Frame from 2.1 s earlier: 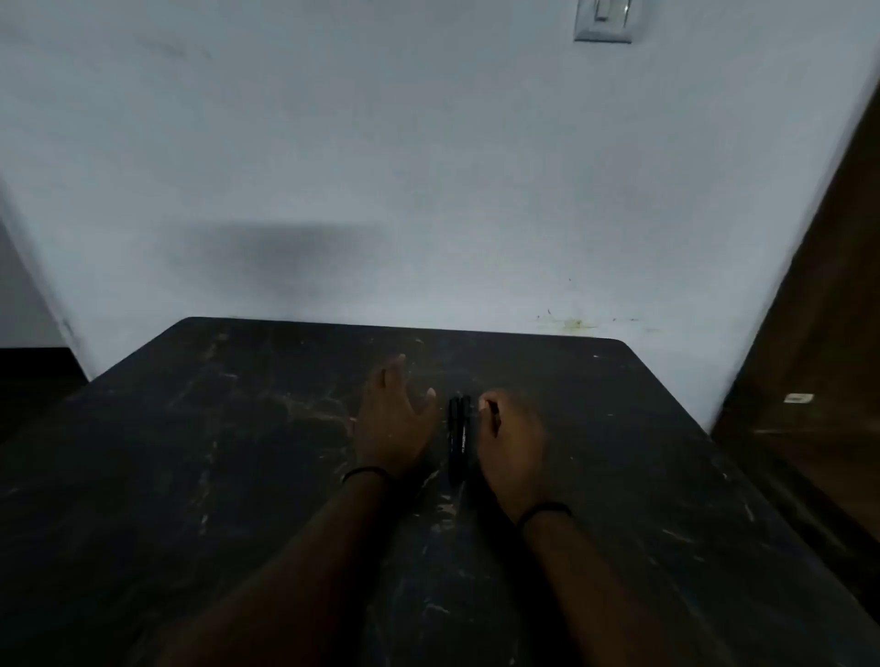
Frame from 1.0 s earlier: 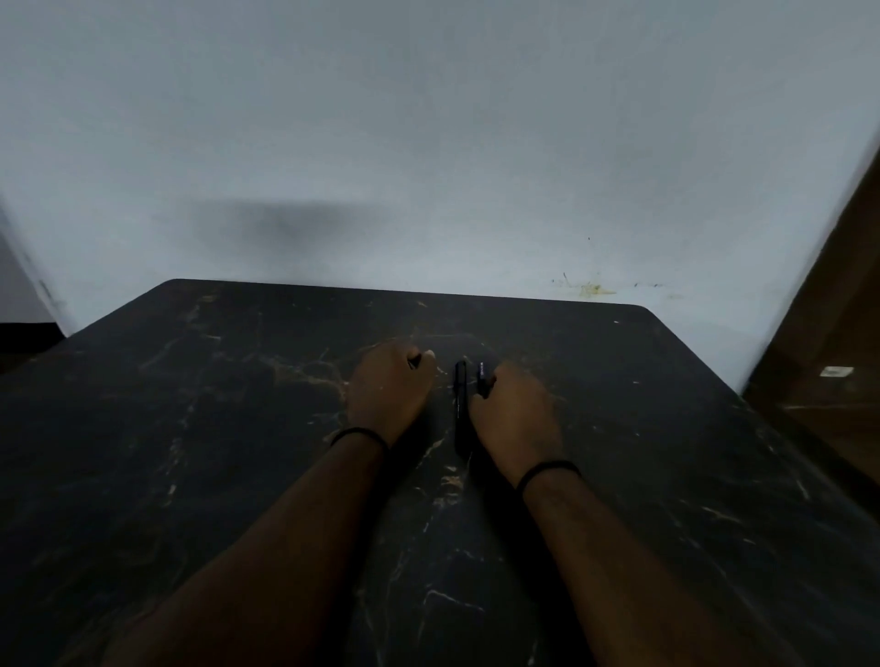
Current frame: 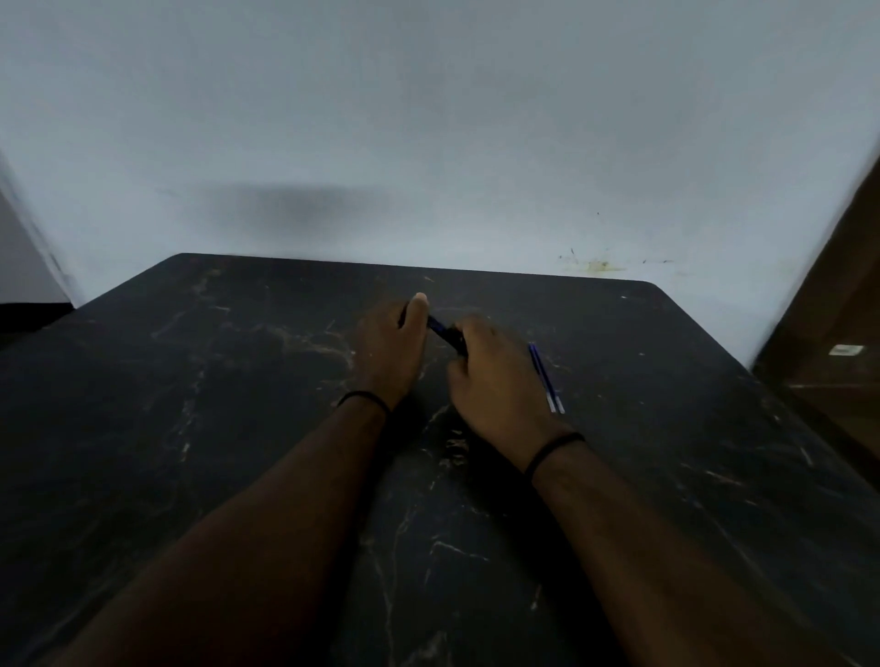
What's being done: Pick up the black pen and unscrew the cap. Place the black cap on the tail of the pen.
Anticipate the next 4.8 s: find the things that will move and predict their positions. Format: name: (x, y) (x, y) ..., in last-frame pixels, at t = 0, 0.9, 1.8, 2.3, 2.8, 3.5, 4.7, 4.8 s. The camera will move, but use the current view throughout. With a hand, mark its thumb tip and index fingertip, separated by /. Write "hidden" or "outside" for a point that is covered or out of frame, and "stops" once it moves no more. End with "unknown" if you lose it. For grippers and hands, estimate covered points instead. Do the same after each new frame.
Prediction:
black pen barrel: (458, 341) (450, 346) (461, 349) (474, 349) (480, 342) (475, 338) (459, 354) (450, 345)
black pen grip with blue tip: hidden hidden hidden (448, 332) (459, 323) (448, 307) (434, 323) (433, 323)
left hand: (416, 294)/(420, 331) (420, 297)/(420, 336) (422, 294)/(427, 334) (392, 286)/(404, 325) (384, 332)/(359, 343) (430, 300)/(451, 299) (422, 306)/(440, 314) (424, 305)/(441, 314)
right hand: (452, 350)/(451, 342) (441, 343)/(451, 363) (446, 339)/(468, 371) (450, 332)/(474, 365) (465, 325)/(479, 352) (466, 328)/(453, 354) (443, 348)/(451, 344) (450, 337)/(441, 355)

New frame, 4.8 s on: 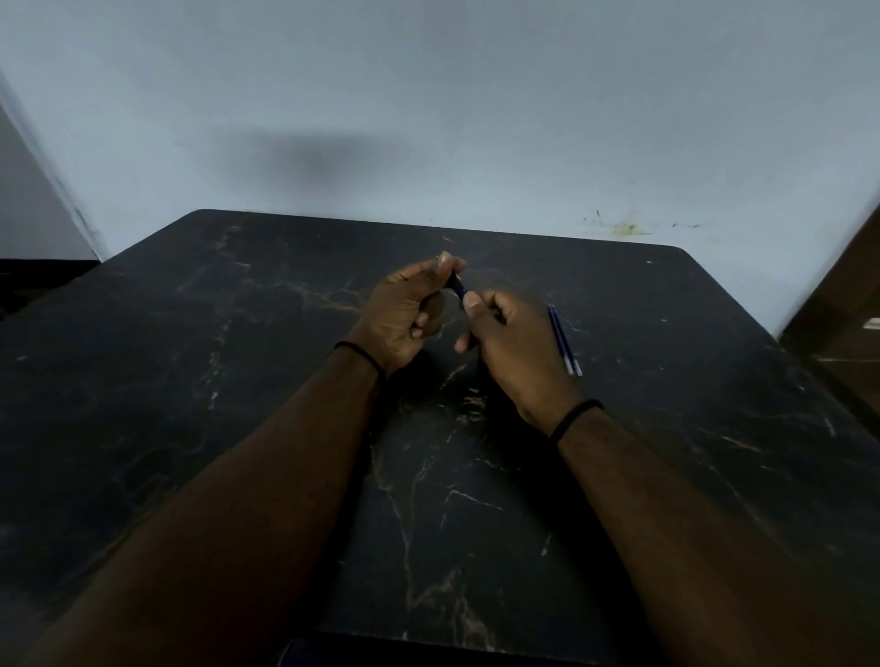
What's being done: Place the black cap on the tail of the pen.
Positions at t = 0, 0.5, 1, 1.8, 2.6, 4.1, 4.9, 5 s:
black pen barrel: (470, 304) (474, 312) (479, 311) (483, 314) (480, 314) (478, 312) (493, 321) (493, 321)
right hand: (470, 296)/(461, 314) (483, 297)/(462, 324) (478, 302)/(460, 323) (465, 300)/(466, 315) (463, 308)/(466, 307) (471, 304)/(466, 321) (473, 306)/(480, 320) (474, 309)/(480, 324)

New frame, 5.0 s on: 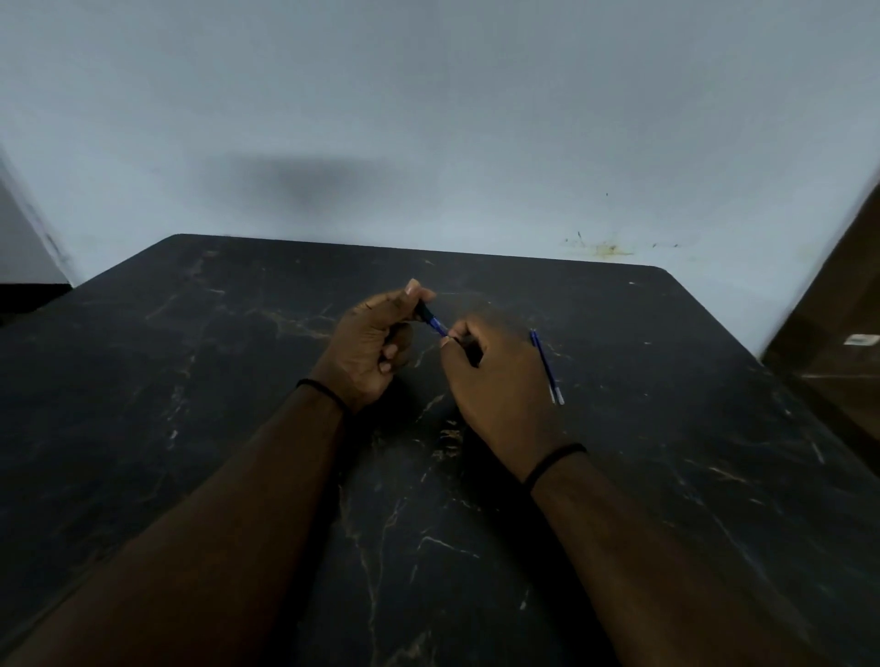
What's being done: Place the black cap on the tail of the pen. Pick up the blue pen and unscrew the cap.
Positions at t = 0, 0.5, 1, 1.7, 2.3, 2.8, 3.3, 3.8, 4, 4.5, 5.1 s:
black pen barrel: (469, 349) (480, 342) (496, 324) (499, 330) (474, 302) (465, 302) stops
black pen grip with blue tip: (425, 314) (405, 320) hidden hidden hidden hidden hidden hidden hidden hidden hidden
blue ink refill: (443, 331) (459, 307) (487, 299) (511, 309) (519, 306) (517, 290) (512, 324) (539, 323) (539, 338) (523, 329) (512, 363)
left hand: (411, 289)/(432, 302) (403, 282)/(407, 320) (408, 335)/(398, 352) (495, 329)/(499, 329) (476, 309)/(469, 318) (468, 307)/(462, 316) stops
right hand: (449, 338)/(455, 352) (463, 326)/(469, 350) (483, 302)/(488, 316) (518, 275)/(520, 283) (560, 290)/(555, 301) (570, 280)/(561, 284) (539, 323)/(553, 316) (568, 333)/(565, 333) (569, 347)/(563, 351) (555, 335)/(548, 339) (546, 323)/(544, 336)

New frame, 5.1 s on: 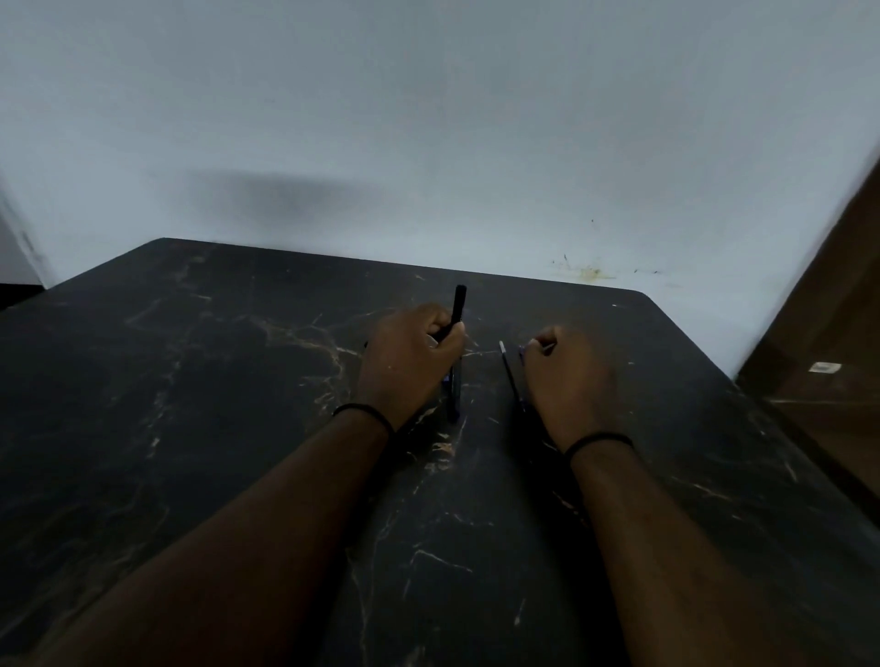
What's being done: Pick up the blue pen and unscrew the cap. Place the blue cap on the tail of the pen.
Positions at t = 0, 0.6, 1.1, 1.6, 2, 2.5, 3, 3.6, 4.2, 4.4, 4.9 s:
black pen barrel: (457, 316) (456, 315) (459, 315) (476, 317) (446, 308) (447, 309) (447, 310) (461, 317) (470, 321) (482, 319) (503, 327)
blue ink refill: (534, 381) (534, 381) (534, 381) (534, 381) (534, 381) (534, 381) (550, 367) (551, 278) (543, 281) (514, 290) (540, 283)
left hand: (458, 321)/(452, 333) (459, 321)/(452, 336) (460, 323)/(453, 334) (477, 332)/(476, 329) (453, 321)/(449, 314) (451, 323)/(447, 317) (451, 326)/(445, 322) (463, 330)/(461, 315) (470, 332)/(471, 312) (479, 328)/(478, 313) (455, 356)/(413, 337)
right hand: (537, 340)/(535, 352) (542, 347)/(542, 368) (536, 320)/(532, 334) (496, 312)/(485, 291) (564, 340)/(561, 348) (538, 364)/(542, 386) (562, 373)/(562, 385) (538, 278)/(545, 269) (514, 286)/(523, 283) (490, 300)/(494, 298) (511, 299)/(511, 302)

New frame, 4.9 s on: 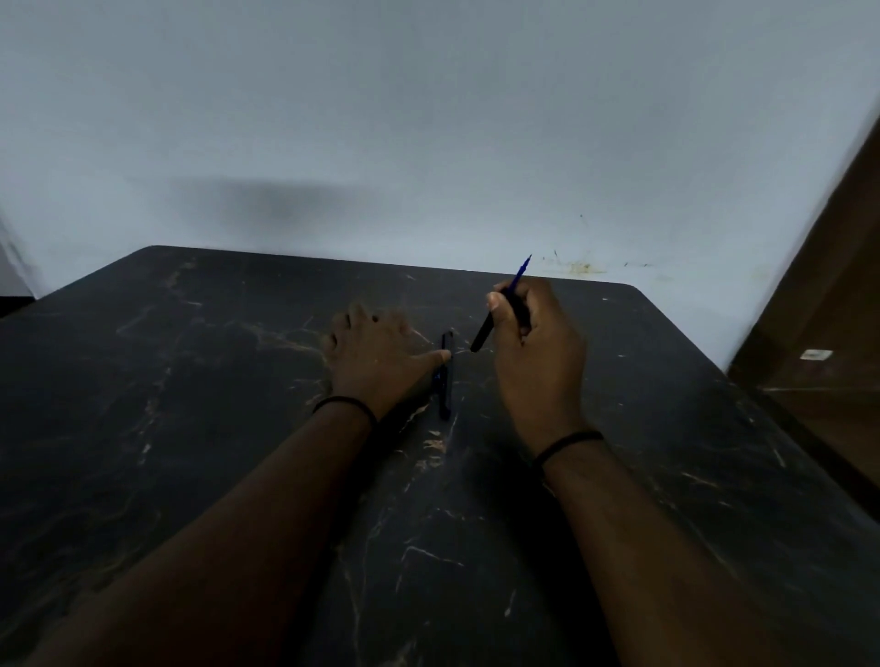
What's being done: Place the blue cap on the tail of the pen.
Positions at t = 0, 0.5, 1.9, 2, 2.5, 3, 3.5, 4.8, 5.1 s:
black pen barrel: (490, 323) (490, 329) (467, 358) (470, 356) (473, 347) (471, 346) stops
black pen grip with blue tip: hidden hidden (409, 310) (414, 310) (436, 322) stops
blue ink refill: (517, 278) (518, 279) (434, 340) (436, 337) hidden hidden hidden hidden hidden
left hand: (445, 354)/(403, 337) (427, 352)/(399, 362) (395, 303)/(411, 307) (404, 302)/(418, 310) (425, 310)/(427, 324) (425, 312)/(427, 322) stops
right hand: (497, 295)/(498, 299) (497, 299)/(498, 301) (440, 350)/(440, 354) (444, 347)/(442, 351) (460, 346)/(469, 345) (461, 346)/(469, 349) (458, 334)/(470, 367) (453, 351)/(464, 357) (452, 356)/(465, 355)

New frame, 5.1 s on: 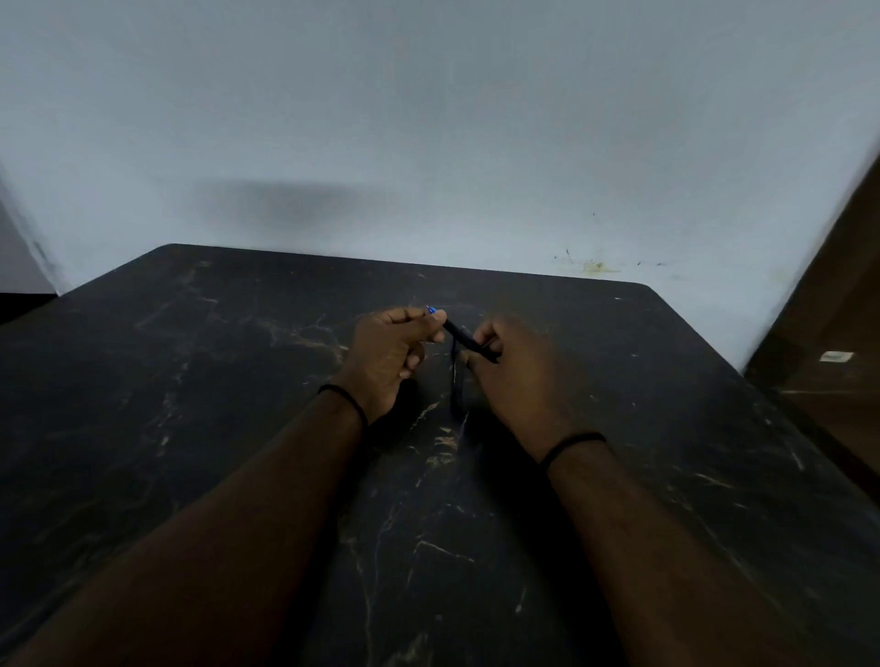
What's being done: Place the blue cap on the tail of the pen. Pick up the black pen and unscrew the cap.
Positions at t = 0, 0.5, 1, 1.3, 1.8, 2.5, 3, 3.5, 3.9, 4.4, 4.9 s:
black pen barrel: (478, 348) (474, 348) (467, 338) (477, 333) (472, 343) (459, 355) (462, 350) (463, 351) (425, 350) (424, 397) (447, 374)
black pen cap: hidden hidden hidden hidden (376, 306) (403, 317) (426, 323) (431, 325) (393, 312) (413, 360) (448, 344)
black pen grip with blue tip: (445, 323) (440, 323) (441, 308) (456, 304) (441, 314) (425, 336) hidden hidden hidden hidden hidden
left hand: (439, 315)/(439, 326) (453, 309)/(454, 324) (415, 279)/(431, 312) (388, 305)/(359, 332) (384, 310)/(378, 303) (393, 293)/(406, 304) (409, 292)/(429, 327) (414, 293)/(432, 325) (380, 278)/(389, 309) (415, 299)/(387, 327) (442, 351)/(407, 372)
right hand: (464, 353)/(477, 353) (453, 351)/(462, 355) (452, 335)/(451, 356) (469, 328)/(466, 349) (459, 336)/(461, 356) (443, 350)/(445, 361) (446, 342)/(452, 358) (447, 343)/(456, 372) (479, 310)/(465, 349) (454, 360)/(475, 358) (452, 363)/(470, 373)

